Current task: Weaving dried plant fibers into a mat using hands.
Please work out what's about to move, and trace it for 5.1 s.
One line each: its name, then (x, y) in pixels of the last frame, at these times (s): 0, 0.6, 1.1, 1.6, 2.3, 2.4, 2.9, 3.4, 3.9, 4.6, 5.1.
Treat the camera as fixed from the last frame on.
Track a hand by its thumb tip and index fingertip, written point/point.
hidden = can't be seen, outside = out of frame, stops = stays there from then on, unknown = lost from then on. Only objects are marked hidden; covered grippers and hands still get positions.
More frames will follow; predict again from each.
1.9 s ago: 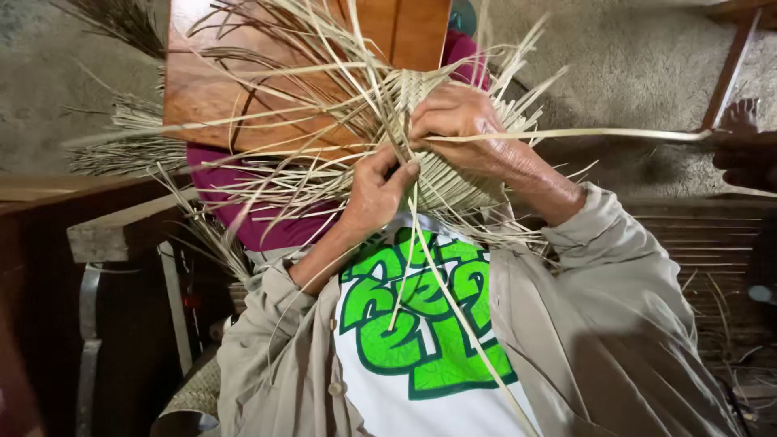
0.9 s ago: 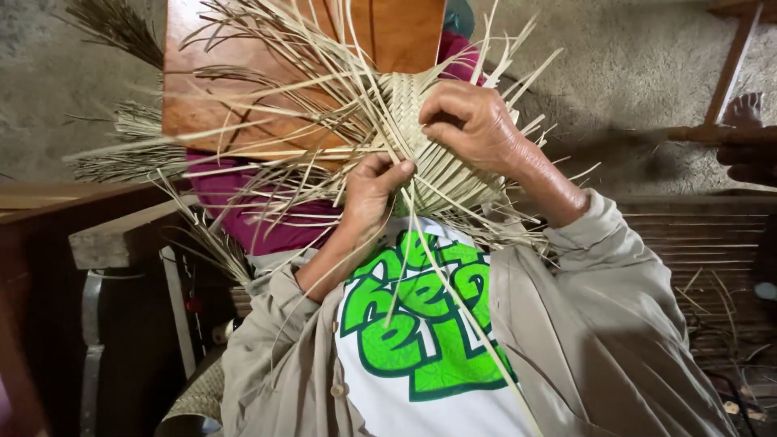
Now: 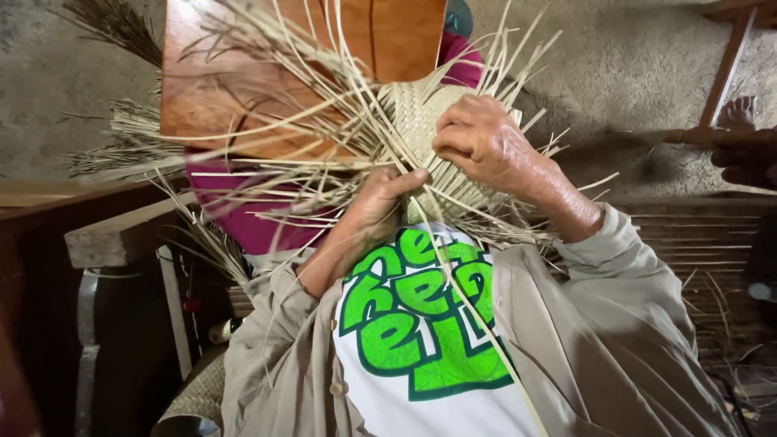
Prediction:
left hand: (424, 177)/(423, 175) (421, 161)/(419, 160) (412, 159)/(406, 156) (425, 163)/(415, 145) (417, 167)/(406, 157) (419, 162)/(408, 152) (419, 160)/(400, 137) (423, 163)/(404, 137) (420, 161)/(404, 147) (429, 162)/(400, 155) (420, 148)/(411, 162)
right hand: (433, 153)/(439, 150) (429, 138)/(427, 141) (415, 152)/(411, 149) (411, 141)/(408, 141) (405, 148)/(396, 137) (403, 147)/(394, 137) (407, 137)/(389, 119) (418, 133)/(395, 115) (414, 128)/(402, 122) (414, 145)/(416, 143) (420, 147)/(430, 145)

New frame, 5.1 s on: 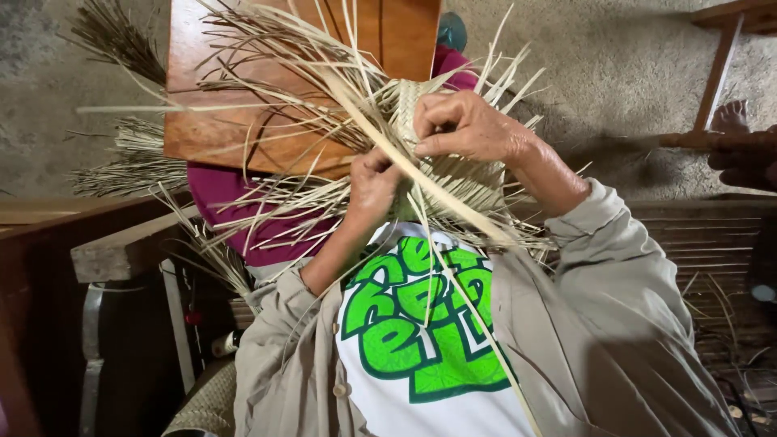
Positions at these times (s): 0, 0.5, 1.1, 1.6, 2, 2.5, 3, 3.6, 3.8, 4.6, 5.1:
partly woven straw mat with loose fibers: (433, 140) (440, 136) (441, 125) (434, 121) (437, 121) (434, 123) (433, 127) (432, 128) stops
left hand: (416, 156)/(407, 170) (412, 150)/(405, 165) (425, 154)/(416, 165) (398, 205)/(393, 199) (421, 208)/(432, 168) (405, 169)/(394, 172) (404, 176)/(402, 176) (413, 182)/(412, 169) (413, 177)/(412, 169) (415, 180)/(416, 173) (421, 179)/(415, 180)
right hand: (415, 155)/(424, 154) (331, 330)/(338, 327) (415, 194)/(439, 192) (419, 183)/(437, 189) (422, 189)/(441, 193) (419, 183)/(434, 190) (422, 180)/(429, 172) (418, 176)/(428, 179) (439, 163)/(450, 169) (402, 168)/(407, 164) (402, 146)/(406, 144)

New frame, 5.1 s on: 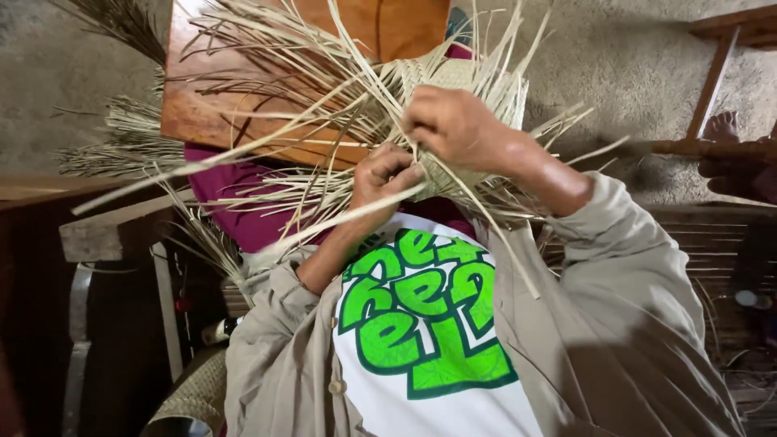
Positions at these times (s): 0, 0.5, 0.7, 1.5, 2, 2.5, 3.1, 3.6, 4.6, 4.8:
left hand: (426, 171)/(420, 172) (418, 163)/(420, 166) (417, 159)/(422, 166) (418, 161)/(424, 165) (421, 164)/(424, 162) (410, 160)/(413, 173) (420, 161)/(419, 171) (422, 160)/(420, 171) (415, 165)/(413, 174) (422, 163)/(423, 166)
right hand: (408, 137)/(412, 135) (444, 125)/(455, 137) (439, 122)/(454, 128) (417, 134)/(441, 140) (415, 157)/(423, 153) (423, 185)/(434, 177) (439, 157)/(456, 158) (438, 155)/(459, 159) (406, 160)/(413, 143) (434, 179)/(440, 174)

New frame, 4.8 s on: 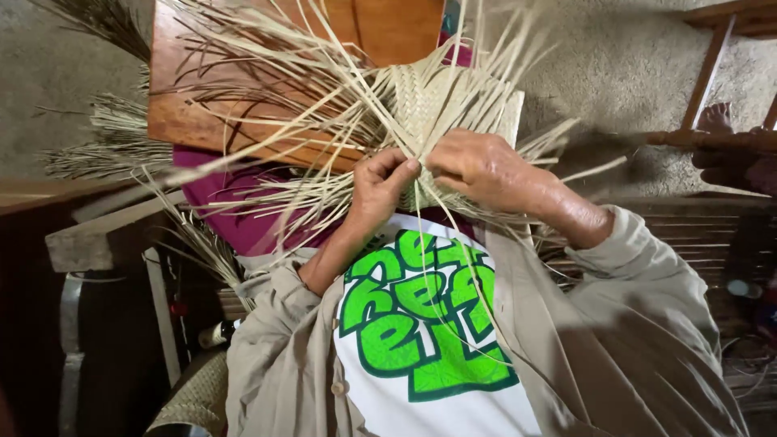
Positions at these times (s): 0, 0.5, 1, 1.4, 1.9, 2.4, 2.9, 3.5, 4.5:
partly woven straw mat with loose fibers: (430, 124) (432, 125) (440, 123) (432, 114) (427, 117) (423, 119) (419, 120) (497, 47) (425, 102)
left hand: (418, 162)/(419, 166) (418, 164)/(418, 169) (434, 150)/(428, 153) (410, 149)/(406, 151) (417, 148)/(404, 146) (417, 146)/(403, 139) (403, 151)/(400, 145) (513, 27)/(462, 50) (396, 144)/(381, 133)
right hand: (430, 178)/(436, 174) (426, 169)/(429, 164) (426, 192)/(433, 184) (414, 151)/(414, 141) (413, 143)/(408, 138) (410, 133)/(411, 139) (411, 97)/(414, 106) outside (405, 115)/(401, 118)

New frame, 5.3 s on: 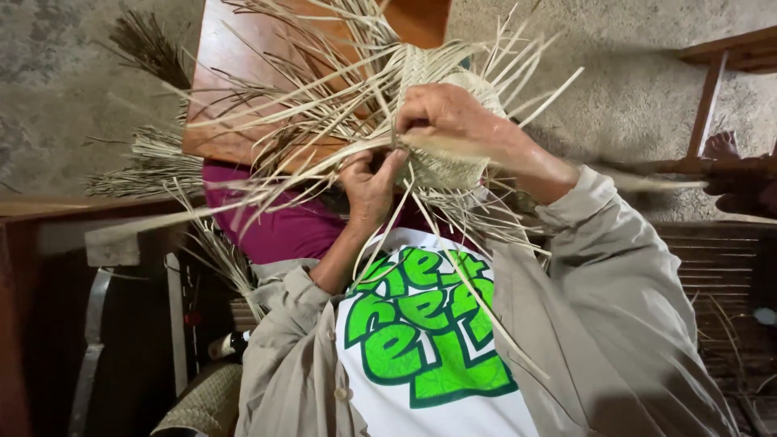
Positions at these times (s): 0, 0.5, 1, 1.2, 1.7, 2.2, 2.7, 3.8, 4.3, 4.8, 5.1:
left hand: (401, 153)/(394, 150) (407, 153)/(392, 143) (381, 154)/(386, 157) (399, 133)/(393, 150) (388, 154)/(389, 150) (404, 162)/(410, 161) (390, 170)/(398, 163) (401, 165)/(404, 160) (407, 166)/(403, 167) (406, 159)/(411, 155) (400, 157)/(408, 156)
right hand: (408, 145)/(411, 142) (398, 145)/(405, 145) (353, 234)/(352, 234) (352, 209)/(342, 199) (428, 140)/(425, 123) (394, 170)/(418, 176) (422, 165)/(417, 162) (413, 167)/(402, 143) (394, 150)/(389, 148) (415, 149)/(432, 147) (422, 143)/(438, 144)

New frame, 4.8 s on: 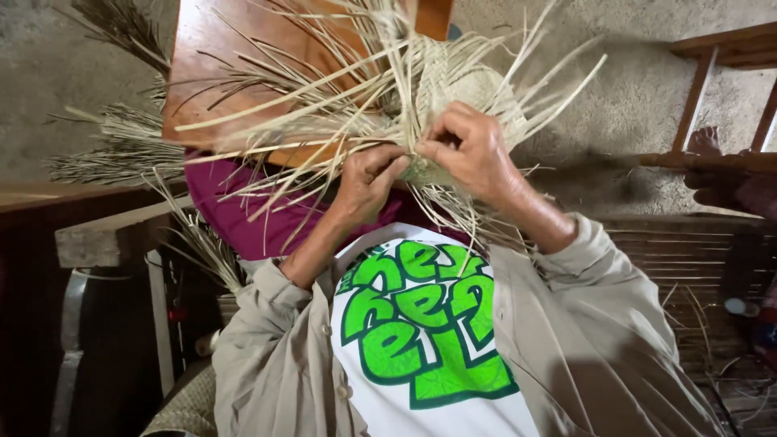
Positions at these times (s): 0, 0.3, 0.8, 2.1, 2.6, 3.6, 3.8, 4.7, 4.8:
left hand: (408, 157)/(413, 153) (401, 154)/(409, 153) (408, 157)/(412, 153) (410, 160)/(415, 156) (408, 154)/(413, 160) (409, 154)/(409, 156) (408, 154)/(408, 155) (416, 167)/(413, 175) (417, 162)/(416, 163)
right hand: (418, 147)/(435, 145) (426, 140)/(442, 142) (411, 157)/(430, 159) (408, 146)/(413, 148) (419, 166)/(432, 169) (415, 162)/(418, 150) (413, 168)/(411, 163) (423, 78)/(429, 88) (425, 136)/(425, 124)

